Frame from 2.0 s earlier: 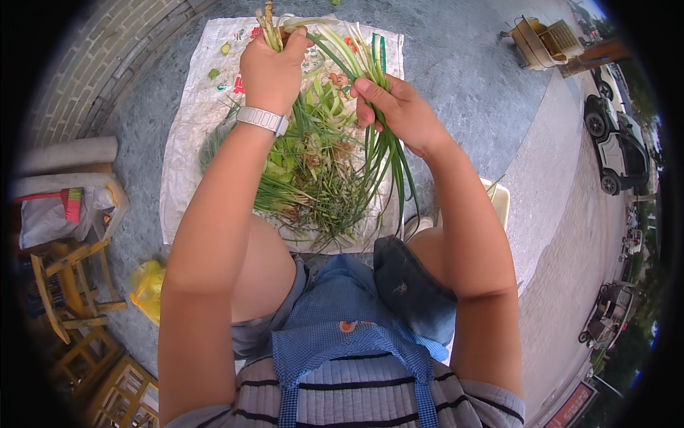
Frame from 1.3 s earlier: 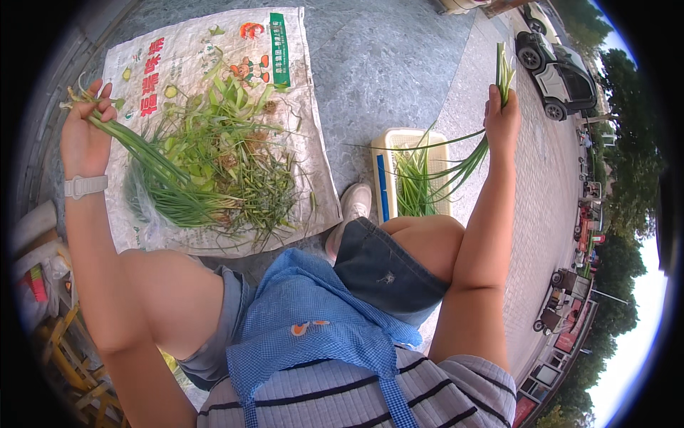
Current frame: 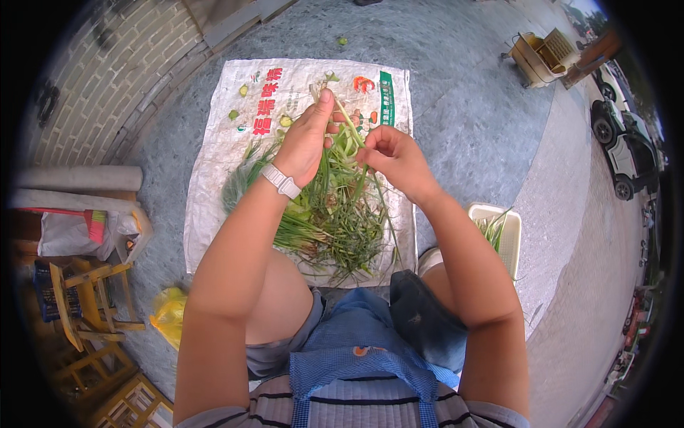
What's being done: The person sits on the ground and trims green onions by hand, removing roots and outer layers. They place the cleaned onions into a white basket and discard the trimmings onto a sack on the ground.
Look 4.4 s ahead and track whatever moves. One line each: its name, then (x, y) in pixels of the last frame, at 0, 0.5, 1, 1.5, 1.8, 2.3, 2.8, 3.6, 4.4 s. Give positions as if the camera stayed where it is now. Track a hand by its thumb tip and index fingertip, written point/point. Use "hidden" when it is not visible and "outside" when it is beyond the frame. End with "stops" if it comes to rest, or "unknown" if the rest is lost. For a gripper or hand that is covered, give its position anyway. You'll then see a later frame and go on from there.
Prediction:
small bunch of green onions: (333, 144) (325, 144) (277, 137) (336, 156) (330, 148) (329, 140) (306, 145) (305, 150) (360, 150)
left hand: (328, 97)/(341, 110) (353, 132)/(350, 134) (284, 94)/(282, 97) (350, 117)/(349, 123) (347, 118)/(347, 121) (342, 115)/(339, 116) (307, 98)/(312, 102) (309, 97)/(315, 104) (294, 91)/(316, 92)
right hand: (360, 155)/(368, 154) (353, 143)/(364, 144) (361, 151)/(371, 154) (360, 142)/(360, 151) (368, 140)/(365, 150) (366, 144)/(373, 153) (380, 131)/(380, 141) (353, 133)/(355, 141) (350, 141)/(353, 138)

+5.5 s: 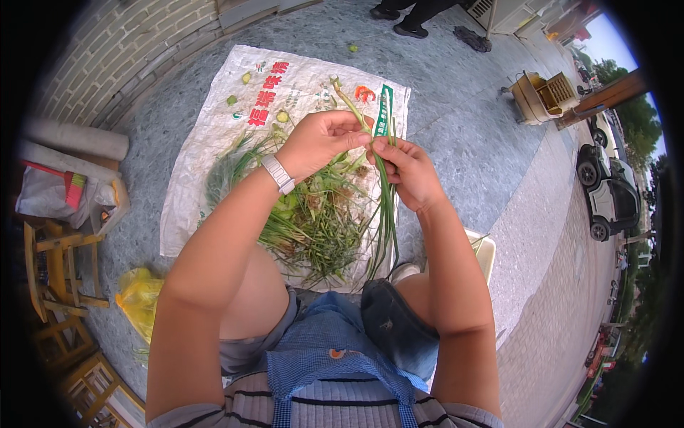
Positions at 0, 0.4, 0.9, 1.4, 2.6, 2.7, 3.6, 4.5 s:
small bunch of green onions: (382, 166) (386, 168) (367, 164) (383, 170) (372, 160) (373, 159) (377, 168) (379, 170)
left hand: (362, 128)/(362, 129) (348, 113)/(351, 116) (355, 123)/(353, 124) (339, 106)/(337, 118) (364, 140)/(358, 140) (362, 141)/(355, 141) (356, 119)/(351, 125) (353, 115)/(354, 124)
right hand: (378, 144)/(371, 145) (379, 142)/(376, 147) (366, 141)/(353, 149) (376, 145)/(369, 157) (370, 147)/(366, 154) (371, 147)/(366, 155) (364, 146)/(355, 165) (373, 148)/(360, 178)

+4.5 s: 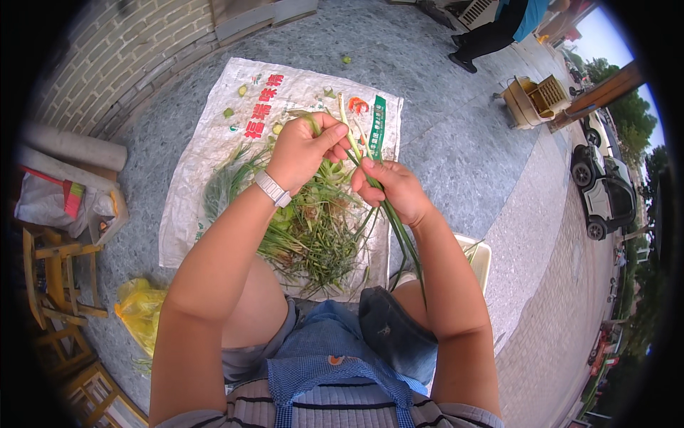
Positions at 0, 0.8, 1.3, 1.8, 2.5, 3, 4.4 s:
small bunch of green onions: (372, 180) (368, 181) (370, 181) (372, 174) (374, 169) (384, 161) (457, 289)
left hand: (346, 128)/(347, 136) (351, 133)/(351, 147) (343, 130)/(338, 145) (337, 124)/(335, 138) (307, 105)/(304, 116) (330, 134)/(335, 131) (300, 190)/(305, 186)
right hand: (365, 159)/(354, 188) (360, 158)/(355, 185) (357, 168)/(359, 192) (356, 174)/(362, 193) (361, 173)/(364, 186) (366, 156)/(361, 169) (458, 282)/(469, 269)

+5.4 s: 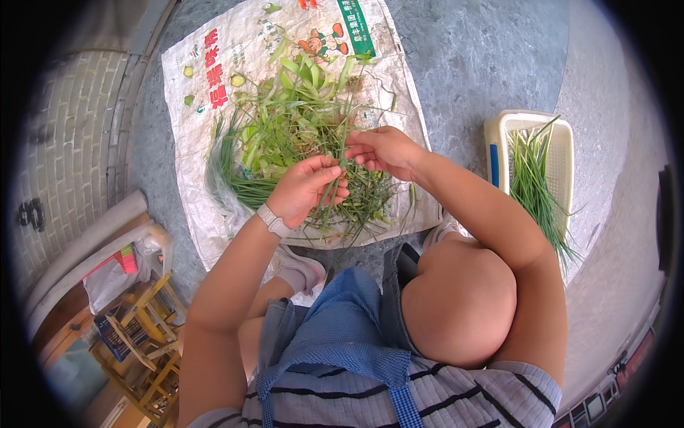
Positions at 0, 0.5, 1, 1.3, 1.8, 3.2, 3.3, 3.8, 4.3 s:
thin green onion stalk: (341, 166) (343, 163) (336, 145) (356, 153) (373, 156) hidden hidden hidden hidden
left hand: (337, 168)/(343, 171) (303, 203)/(304, 198) (318, 184)/(317, 178) (318, 171)/(321, 165) (317, 140)/(322, 131) (296, 95)/(292, 92) (283, 84)/(277, 73) (362, 171)/(368, 149) (344, 155)/(355, 140)
right hand: (353, 136)/(347, 144) (380, 127)/(377, 135) (349, 158)/(346, 164) (370, 159)/(374, 168) (388, 166)/(391, 173) (495, 164)/(496, 146) (483, 159)/(483, 144) (380, 143)/(381, 126) (379, 166)/(387, 164)

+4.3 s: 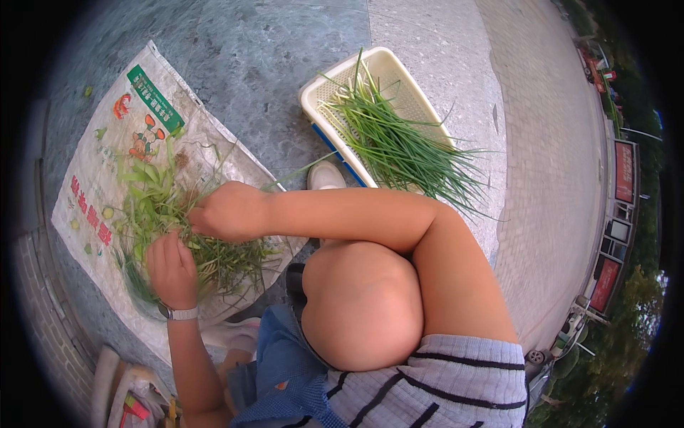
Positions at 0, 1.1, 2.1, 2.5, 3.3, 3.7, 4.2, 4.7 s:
large bunch of untrimmed green onions: (139, 287) (180, 300) (97, 315) (62, 364) (76, 369) (81, 364) (74, 331) (72, 346)
handful of peeled green onions: hidden hidden hidden hidden (49, 292) (63, 282) (80, 263) (66, 266)
left hand: (176, 242)/(173, 225) (210, 292)/(205, 277) (73, 320)/(72, 312) unknown
right hand: (200, 233)/(210, 224) (356, 132)/(353, 127) (349, 105)/(342, 95) (84, 226)/(82, 217) (52, 299)/(59, 295) (62, 291)/(68, 283) (59, 259)/(71, 258) (58, 275)/(64, 272)

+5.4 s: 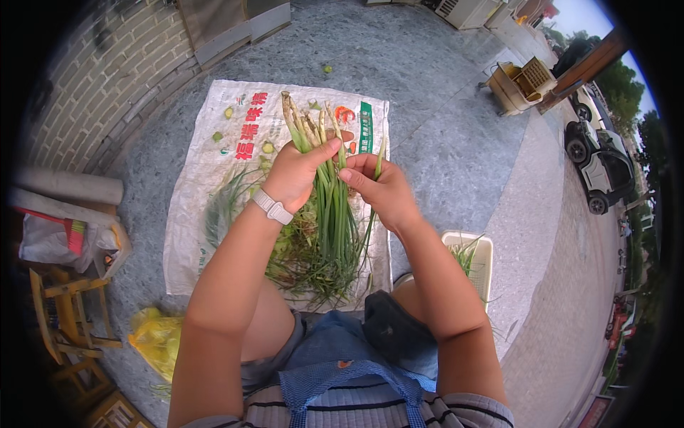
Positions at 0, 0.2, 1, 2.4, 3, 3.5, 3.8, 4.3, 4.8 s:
large bunch of untrimmed green onions: (326, 187) (322, 190) (307, 181) (300, 165) (319, 162) (267, 168) (268, 162) (294, 176) (307, 183)
handful of peeled green onions: (377, 182) (383, 176) (375, 182) (362, 171) (365, 169) (376, 180) (391, 174) (373, 181) (359, 190)
left hand: (338, 139)/(345, 133) (350, 156)/(344, 153) (322, 133)/(325, 134) (297, 114)/(310, 123) (349, 154)/(336, 152) (271, 110)/(268, 115) (272, 111)/(273, 116) (318, 138)/(316, 136) (306, 122)/(306, 125)
right hand: (345, 168)/(348, 172) (350, 168)/(358, 169) (371, 154)/(358, 159) (351, 165)/(352, 166) (357, 158)/(357, 161) (364, 169)/(366, 170) (375, 161)/(373, 161) (352, 164)/(345, 171) (346, 161)/(336, 177)

